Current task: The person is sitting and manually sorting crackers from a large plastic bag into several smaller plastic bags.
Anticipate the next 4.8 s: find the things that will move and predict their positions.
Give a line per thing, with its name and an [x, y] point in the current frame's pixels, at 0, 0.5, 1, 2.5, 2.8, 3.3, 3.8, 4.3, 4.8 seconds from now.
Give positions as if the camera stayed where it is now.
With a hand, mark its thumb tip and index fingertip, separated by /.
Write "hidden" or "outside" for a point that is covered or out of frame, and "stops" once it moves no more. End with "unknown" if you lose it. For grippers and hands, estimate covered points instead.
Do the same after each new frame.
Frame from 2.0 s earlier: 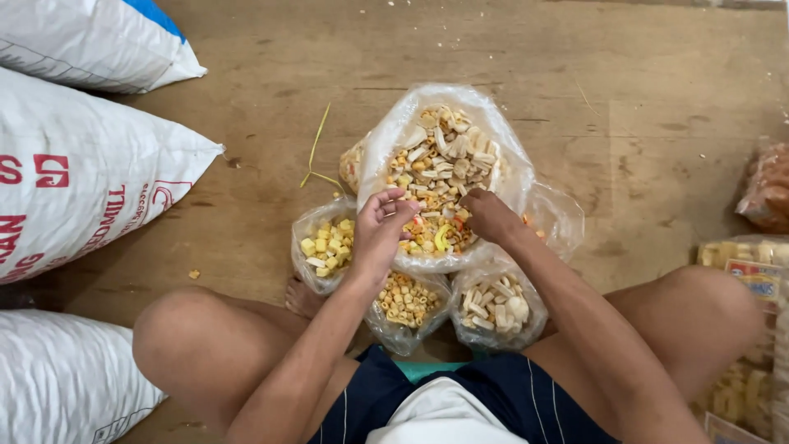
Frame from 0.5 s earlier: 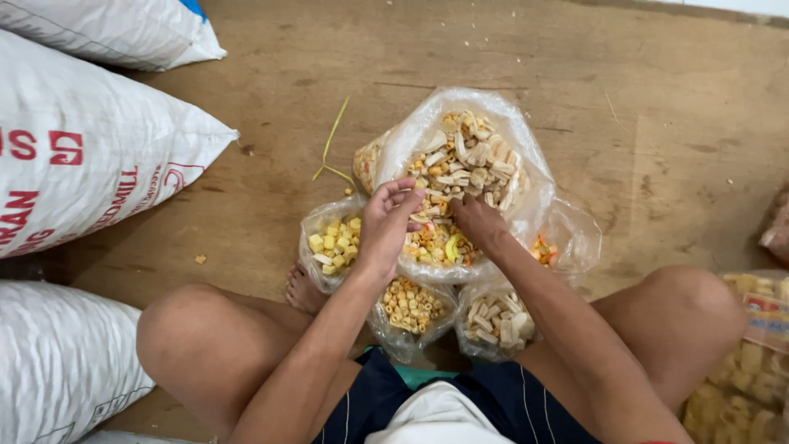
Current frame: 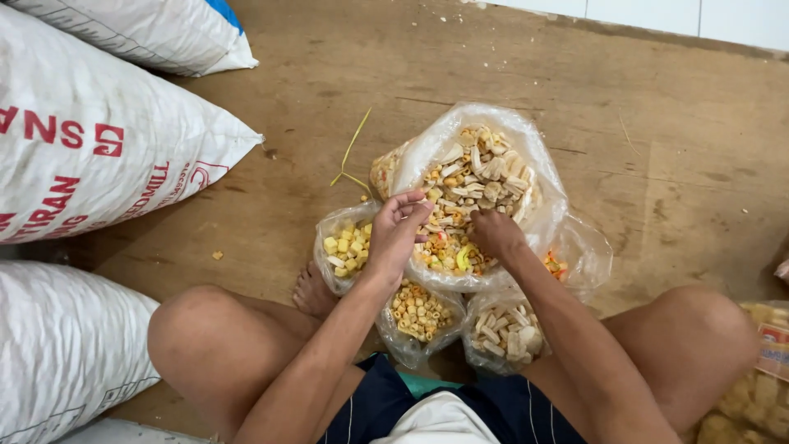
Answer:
thin cracker sliver: hidden hidden hidden [462, 222] [472, 236] [485, 244] [485, 264] [459, 229] [448, 215]
left hand: [431, 202]/[422, 194] [410, 191]/[441, 207] [413, 184]/[416, 188] [467, 225]/[454, 213] [473, 244]/[471, 234] [486, 259]/[482, 244] [495, 281]/[497, 260] [480, 234]/[478, 220] [477, 219]/[471, 203]
right hand: [474, 241]/[479, 227] [428, 293]/[431, 279] [460, 292]/[456, 274] [472, 249]/[468, 223] [479, 263]/[476, 232] [492, 267]/[489, 233] [540, 320]/[518, 314] [476, 309]/[460, 280] [479, 247]/[474, 226]

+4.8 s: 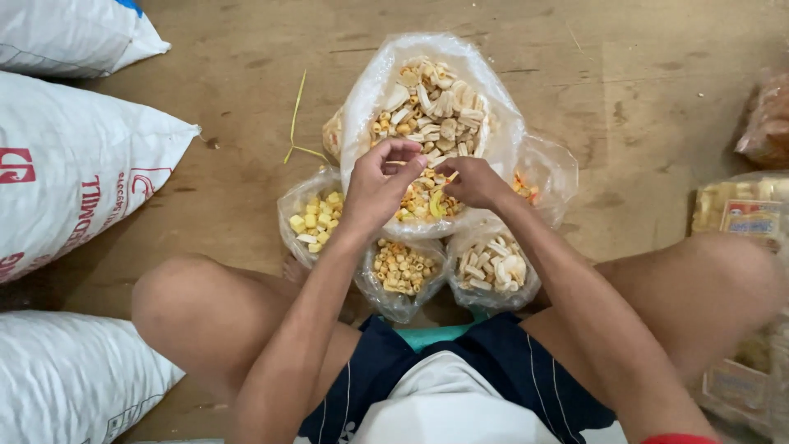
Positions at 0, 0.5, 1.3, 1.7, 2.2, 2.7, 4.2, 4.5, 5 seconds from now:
thin cracker sliver: [397, 163] [369, 145] hidden hidden hidden hidden hidden hidden hidden
left hand: [427, 160]/[419, 145] [398, 138]/[391, 126] [393, 193]/[391, 192] [394, 193]/[389, 189] [410, 232]/[401, 222] [403, 281]/[398, 265] [386, 239]/[385, 218] [394, 236]/[393, 215] [390, 243]/[389, 220]
right hand: [445, 191]/[436, 172] [427, 189]/[426, 182] [438, 196]/[437, 191] [435, 196]/[434, 188] [433, 234]/[431, 228] [427, 292]/[422, 278] [454, 182]/[444, 176] stops

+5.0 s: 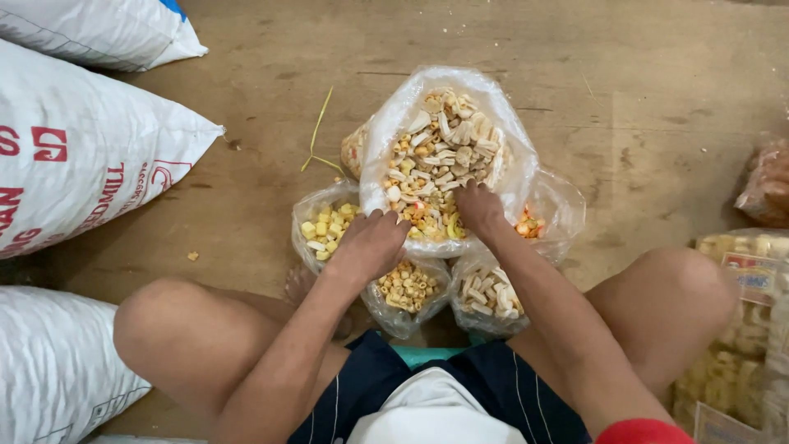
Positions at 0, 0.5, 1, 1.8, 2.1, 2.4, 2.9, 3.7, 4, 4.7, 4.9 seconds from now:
bunch of white ridged crackers: hidden [466, 188] [462, 228] [477, 236] [483, 240] [485, 241] [490, 238] [481, 238] [487, 232] [489, 225] [486, 223]
left hand: [400, 254]/[401, 232] [393, 255]/[391, 236] [429, 235]/[463, 200] [462, 251]/[476, 223] [474, 259]/[486, 229] [485, 260]/[499, 226] [491, 251]/[499, 225] [480, 253]/[488, 222] [487, 248]/[493, 216] [491, 242]/[489, 212] [489, 239]/[486, 208]
right hand: [463, 203]/[461, 198] [463, 194]/[458, 187] [462, 227]/[457, 214] [480, 245]/[480, 225] [485, 246]/[489, 222] [487, 246]/[491, 225] [492, 242]/[502, 213] [493, 248]/[500, 214] [507, 239]/[501, 213] [503, 236]/[503, 203] [504, 236]/[503, 204]

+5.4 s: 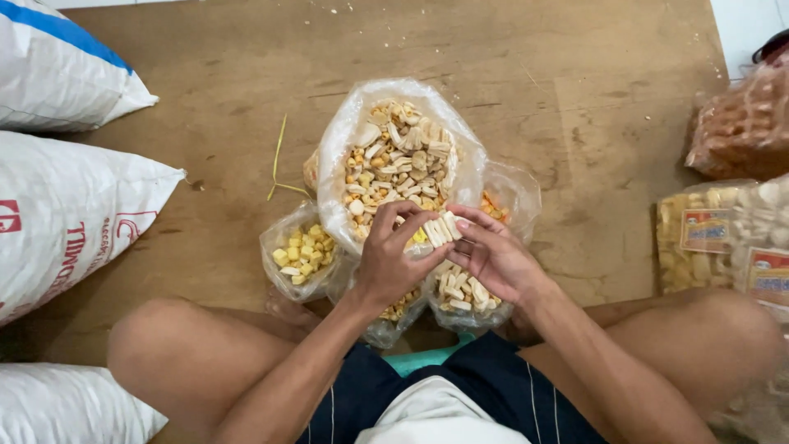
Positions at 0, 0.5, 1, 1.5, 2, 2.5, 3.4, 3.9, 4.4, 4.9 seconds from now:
left hand: [448, 242]/[435, 213] [455, 243]/[441, 210] [366, 202]/[358, 178] [346, 205]/[364, 173] [371, 165]/[374, 159] [362, 184]/[370, 178] [363, 206]/[364, 209] [374, 216]/[375, 222] [372, 217]/[376, 223] [367, 217]/[370, 221]
right hand: [460, 226]/[449, 208] [459, 221]/[447, 222] [471, 302]/[468, 283] [387, 232]/[381, 216] [372, 215]/[365, 209] [383, 217]/[377, 212] [383, 215]/[381, 211] [405, 193]/[417, 189] [414, 216]/[404, 209] [415, 194]/[407, 190]

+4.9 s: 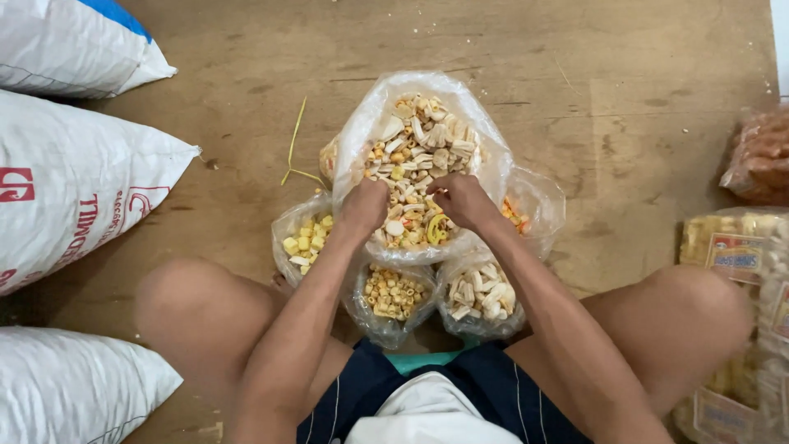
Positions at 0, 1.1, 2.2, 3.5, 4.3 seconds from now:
left hand: [381, 214]/[384, 217] [383, 221]/[387, 225] [382, 226]/[385, 226] [387, 224]/[391, 228] [411, 250]/[424, 235]
right hand: [433, 195]/[425, 190] [432, 246]/[434, 239] [434, 244]/[435, 238] [438, 246]/[440, 242] [438, 258]/[430, 241]

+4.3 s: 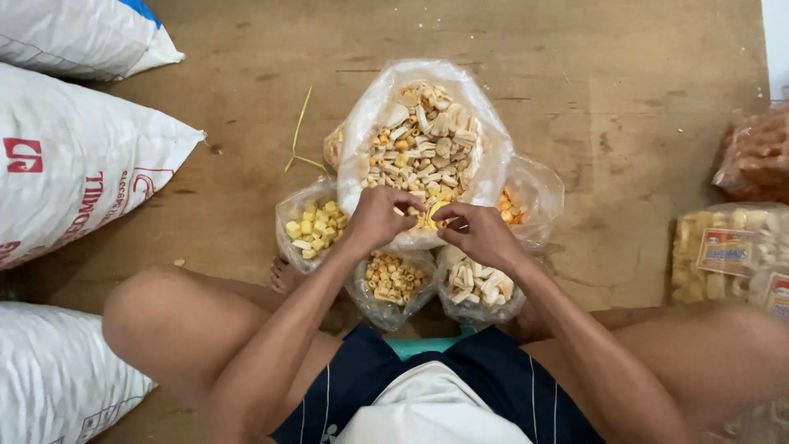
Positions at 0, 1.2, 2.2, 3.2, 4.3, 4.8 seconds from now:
left hand: [414, 226]/[427, 211] [398, 229]/[403, 217] [386, 217]/[402, 214] [401, 207]/[420, 193] [429, 233]/[433, 191] [432, 231]/[431, 177]
right hand: [440, 235]/[432, 218] [430, 222]/[422, 211] [420, 215]/[414, 205] [437, 193]/[436, 178] [453, 203]/[454, 192] [453, 204]/[453, 193]

